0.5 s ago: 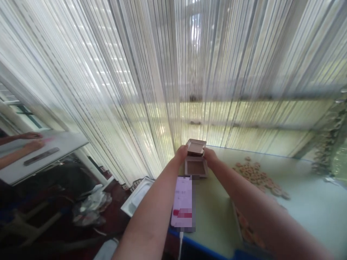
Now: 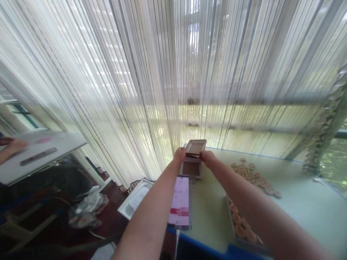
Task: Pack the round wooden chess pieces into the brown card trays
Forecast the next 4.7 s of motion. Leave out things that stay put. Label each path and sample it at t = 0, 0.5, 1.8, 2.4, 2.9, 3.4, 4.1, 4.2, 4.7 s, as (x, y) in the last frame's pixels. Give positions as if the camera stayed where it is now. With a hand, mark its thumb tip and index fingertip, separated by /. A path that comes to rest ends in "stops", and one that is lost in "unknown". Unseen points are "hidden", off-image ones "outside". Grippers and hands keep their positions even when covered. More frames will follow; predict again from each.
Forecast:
printed card box lid: (195, 148) (198, 151) (270, 216) (257, 219) (259, 232) (260, 224) (273, 218) (283, 214) (266, 222)
left hand: (185, 148)/(187, 150) (188, 146)/(193, 151) (250, 208)/(254, 190) (239, 213)/(240, 192) unknown
right hand: (197, 146)/(197, 145) (212, 157)/(207, 152) (285, 219)/(273, 197) (266, 225)/(261, 198) (286, 241)/(274, 222) (287, 239)/(276, 218) (304, 231)/(290, 213) (309, 235)/(296, 214) (290, 239)/(275, 216)

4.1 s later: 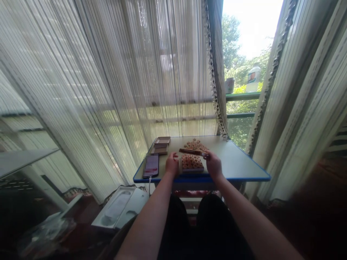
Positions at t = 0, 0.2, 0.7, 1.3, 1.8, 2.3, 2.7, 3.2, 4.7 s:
card tray filled with chess pieces: (191, 164) (191, 164) (191, 164) (191, 164) (190, 167) (191, 166) (191, 165) (191, 167) (222, 158)
printed card box lid: (193, 152) (195, 148) (190, 154) (190, 160) (190, 161) (191, 160) (191, 160) (191, 163) (223, 155)
left hand: (176, 160)/(177, 153) (177, 157)/(179, 152) (184, 158)/(182, 149) (183, 156)/(184, 155) (185, 161)/(184, 155) (183, 158)/(182, 153) (182, 154)/(182, 154) (183, 155)/(182, 158) (221, 156)/(220, 151)
right hand: (207, 155)/(203, 151) (208, 156)/(205, 150) (203, 162)/(197, 154) (203, 167)/(196, 161) (202, 168)/(195, 162) (202, 168)/(195, 161) (201, 167)/(194, 160) (202, 167)/(194, 161) (226, 157)/(223, 154)

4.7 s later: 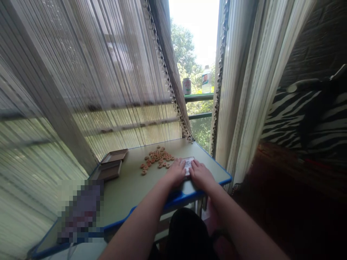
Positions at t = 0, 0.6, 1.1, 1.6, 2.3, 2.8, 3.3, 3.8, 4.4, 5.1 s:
card tray filled with chess pieces: (188, 170) (185, 153) (182, 147) (180, 142) (178, 140) (179, 140) (179, 141) (177, 143) stops
printed card box lid: (188, 166) (184, 152) (182, 146) (180, 140) (178, 139) (179, 139) (179, 139) (177, 141) stops
left hand: (186, 169)/(185, 161) (185, 153)/(182, 149) (181, 146)/(178, 142) (177, 145)/(178, 145) (177, 141)/(176, 142) (177, 141)/(176, 142) (178, 141)/(176, 142) (172, 142)/(174, 139) (153, 160)/(148, 159) (147, 173)/(147, 163)
right hand: (190, 170)/(188, 165) (186, 153)/(185, 148) (183, 146)/(183, 145) (184, 148)/(181, 142) (182, 147)/(181, 141) (182, 147)/(181, 141) (182, 147)/(181, 141) (182, 147)/(182, 142) (181, 152)/(182, 153) (165, 170)/(165, 163)

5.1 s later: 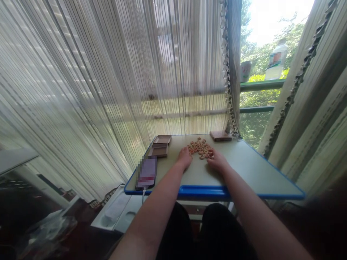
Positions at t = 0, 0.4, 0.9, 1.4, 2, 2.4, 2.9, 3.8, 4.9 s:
empty brown card tray with white inner border: (162, 139) (162, 139) (162, 139) (162, 139) (162, 139) (162, 139) (162, 139) (176, 139) (196, 143)
left hand: (190, 156)/(190, 147) (191, 155)/(190, 150) (189, 155)/(191, 151) (196, 158)/(195, 157) (190, 154)/(191, 146) (189, 157)/(192, 155) (181, 152)/(183, 150) (178, 143)/(179, 144) (193, 154)/(196, 154)
right hand: (208, 158)/(207, 151) (206, 158)/(205, 158) (206, 158)/(205, 158) (204, 159)/(202, 157) (202, 155)/(203, 155) (199, 160)/(197, 157) (191, 161)/(187, 154) (194, 156)/(192, 154) (206, 144)/(206, 135)

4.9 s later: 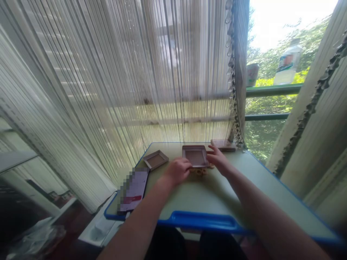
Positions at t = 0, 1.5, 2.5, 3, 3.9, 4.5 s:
empty brown card tray with white inner border: (195, 156) (191, 191) (197, 193) (200, 194) stops
pile of round wooden chess pieces: (200, 170) (200, 170) (200, 170) (194, 159) (197, 161) (197, 162)
right hand: (207, 157)/(207, 146) (206, 174)/(200, 170) (209, 169)/(205, 166) (198, 167)/(200, 157) (206, 158)/(202, 153) (205, 157)/(202, 154)

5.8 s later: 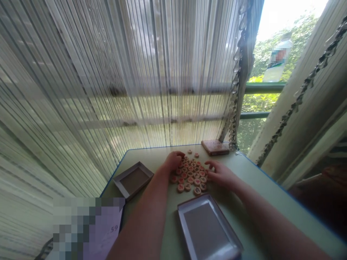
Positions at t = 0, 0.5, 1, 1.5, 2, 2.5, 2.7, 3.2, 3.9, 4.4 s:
right hand: (208, 172)/(204, 165) (208, 170)/(205, 167) (208, 169)/(206, 167) (210, 168)/(210, 169) (207, 168)/(207, 167) (206, 169)/(203, 167) (206, 169)/(204, 167) (207, 169)/(204, 167) (204, 170)/(201, 169) (188, 180)/(186, 180)

